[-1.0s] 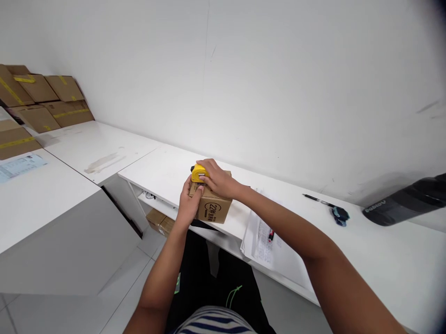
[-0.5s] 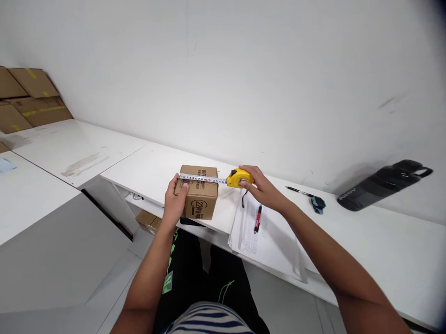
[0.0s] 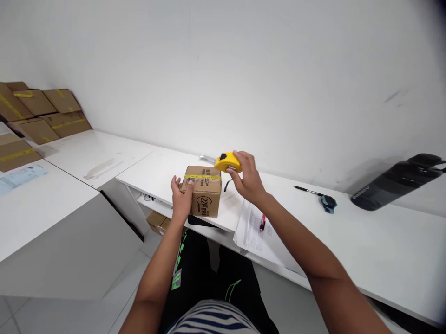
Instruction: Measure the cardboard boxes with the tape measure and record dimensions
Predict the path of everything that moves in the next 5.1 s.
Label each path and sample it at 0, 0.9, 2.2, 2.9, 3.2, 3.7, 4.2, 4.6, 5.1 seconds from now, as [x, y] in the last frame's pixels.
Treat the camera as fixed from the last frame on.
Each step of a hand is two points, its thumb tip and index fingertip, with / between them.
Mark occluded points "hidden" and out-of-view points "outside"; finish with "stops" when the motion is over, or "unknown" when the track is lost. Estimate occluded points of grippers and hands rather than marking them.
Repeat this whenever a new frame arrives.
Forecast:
small cardboard box with yellow tape: [203, 191] [201, 183] [201, 183] [201, 183] [201, 183] [201, 183] [201, 183] [201, 183] [207, 200]
yellow tape measure: [228, 162] [256, 218] [257, 206] [257, 206] [257, 207] [258, 206] [257, 207] [245, 209] [185, 172]
red pen: [263, 223] [262, 207] [298, 230] [299, 231] [300, 231] [301, 231] [284, 225] [260, 201] [260, 201]
left hand: [190, 182]/[177, 175] [265, 224]/[263, 217] [265, 211]/[256, 209] [266, 211]/[257, 208] [265, 211]/[257, 208] [266, 211]/[257, 208] [267, 213]/[260, 206] [239, 226]/[242, 191] [188, 186]/[182, 179]
right hand: [232, 171]/[232, 151] [277, 206]/[265, 200] [275, 219]/[282, 233] [276, 220]/[285, 235] [278, 219]/[290, 235] [279, 220]/[289, 235] [283, 217]/[282, 212] [240, 227]/[240, 196] [184, 176]/[188, 167]

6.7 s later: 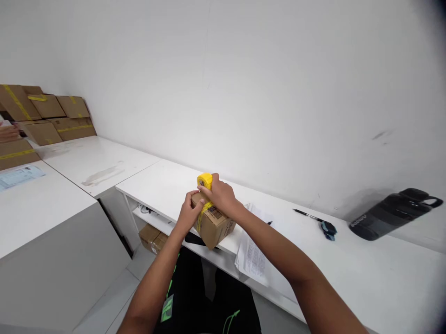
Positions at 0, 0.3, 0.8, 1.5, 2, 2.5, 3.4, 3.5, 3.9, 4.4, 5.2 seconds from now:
small cardboard box with yellow tape: [213, 222] [213, 221] [216, 212] [213, 213] [224, 217] [226, 229] [225, 219] [226, 219] [227, 230] [229, 214] [239, 196]
yellow tape measure: [205, 182] [208, 184] [244, 218] [283, 199] [252, 199] [212, 195] [267, 214] [258, 207] [216, 196] [221, 196] [232, 176]
red pen: [269, 223] [269, 223] [269, 223] [269, 223] [269, 223] [269, 223] [269, 223] [269, 223] [269, 223] [269, 224] [311, 240]
left hand: [201, 198]/[196, 190] [203, 200]/[196, 189] [203, 199]/[200, 192] [200, 198]/[197, 193] [200, 209]/[197, 201] [209, 208]/[205, 200] [207, 205]/[207, 198] [207, 205]/[208, 197] [209, 205]/[209, 197] [223, 207]/[208, 182] [235, 184]/[225, 172]
right hand: [199, 185]/[210, 182] [204, 190]/[214, 186] [237, 223]/[249, 216] [283, 197]/[287, 201] [251, 198]/[249, 197] [211, 203]/[215, 195] [262, 219]/[266, 209] [249, 212]/[256, 202] [221, 208]/[222, 186] [281, 224]/[270, 213] [286, 224]/[282, 235]

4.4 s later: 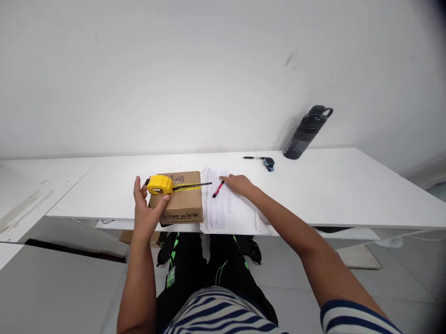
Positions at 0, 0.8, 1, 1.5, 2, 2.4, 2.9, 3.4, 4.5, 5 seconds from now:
small cardboard box with yellow tape: [178, 198] [189, 174] [189, 168] [189, 169] [189, 168] [190, 168] [190, 168] [190, 167] [187, 175] [183, 183]
yellow tape measure: [160, 186] [170, 158] [170, 154] [170, 155] [170, 155] [171, 155] [171, 154] [171, 154] [169, 160] [169, 163]
red pen: [219, 188] [247, 189] [246, 177] [246, 181] [246, 181] [248, 180] [248, 180] [248, 178] [243, 184] [226, 189]
left hand: [165, 197]/[140, 178] [176, 165]/[162, 156] [177, 160]/[162, 153] [176, 162]/[163, 153] [174, 161]/[163, 153] [174, 161]/[164, 152] [175, 161]/[163, 152] [175, 160]/[164, 152] [170, 165]/[160, 155] [166, 169]/[160, 158]
right hand: [230, 182]/[221, 176] [231, 183]/[231, 192] [230, 175]/[234, 184] [232, 181]/[242, 187] [233, 181]/[243, 188] [234, 181]/[245, 187] [234, 182]/[245, 187] [236, 181]/[247, 186] [232, 183]/[237, 191] [218, 164]/[219, 152]

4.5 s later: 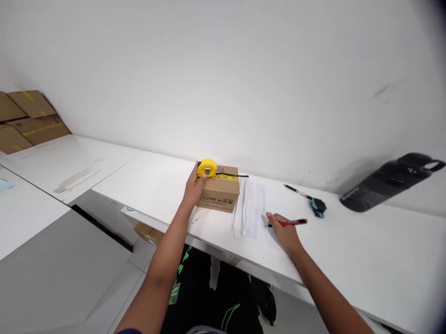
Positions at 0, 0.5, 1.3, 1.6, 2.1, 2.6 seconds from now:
small cardboard box with yellow tape: [220, 189] [215, 196] [214, 200] [217, 199] [216, 197] [219, 191]
yellow tape measure: [206, 169] [205, 172] [205, 171] [205, 171] [215, 178] [263, 193]
red pen: [288, 223] [273, 226] stops
left hand: [206, 174]/[199, 161] [202, 177]/[198, 164] [204, 178]/[205, 171] [205, 177]/[207, 178] [204, 177]/[204, 168] [205, 174]/[205, 166]
right hand: [269, 214]/[273, 224] [260, 189]/[263, 175] [205, 175]/[205, 160] [204, 175]/[202, 164] [216, 180]/[211, 171] [260, 196]/[255, 184]

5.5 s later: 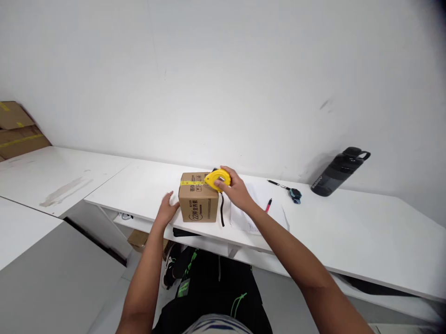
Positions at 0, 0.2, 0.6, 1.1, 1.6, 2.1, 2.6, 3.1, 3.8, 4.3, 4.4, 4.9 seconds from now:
yellow tape measure: [218, 179] [207, 183] [187, 175] [223, 189] [227, 187] [244, 236] [259, 240] [241, 224] stops
red pen: [268, 206] [268, 206] [268, 206] [268, 206] [268, 206] [268, 206] [264, 203] [286, 210] [284, 209] [287, 207] stops
left hand: [179, 196]/[173, 188] [177, 187]/[177, 184] [186, 189]/[182, 183] [185, 189]/[182, 184] [185, 187]/[182, 182] [233, 241]/[232, 220] [261, 249]/[269, 233] [249, 232]/[249, 220] stops
right hand: [215, 181]/[219, 168] [204, 183]/[206, 170] [186, 175]/[184, 164] [223, 194]/[217, 181] [226, 195]/[227, 177] [254, 238]/[247, 224] [272, 206]/[265, 201] [275, 201]/[265, 207] [266, 207]/[265, 217] stops

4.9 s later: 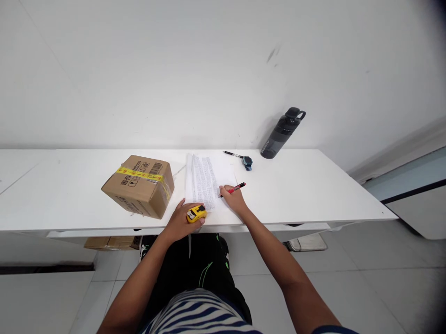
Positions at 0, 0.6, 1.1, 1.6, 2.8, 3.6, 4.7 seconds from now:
small cardboard box with yellow tape: [139, 186] [139, 186] [139, 186] [139, 186] [156, 198] [164, 205] [162, 202]
yellow tape measure: [196, 213] [198, 215] [197, 238] [135, 208] [174, 197] [149, 183] [205, 184]
red pen: [233, 189] [227, 196] [172, 207] stops
left hand: [203, 220]/[204, 207] [205, 225]/[204, 209] [207, 258]/[205, 220] unknown
right hand: [220, 187]/[222, 197] [221, 189]/[223, 199] [219, 189]/[226, 174] [122, 215]/[134, 186] [168, 206]/[167, 187] [146, 197]/[147, 170] [203, 192]/[201, 179]

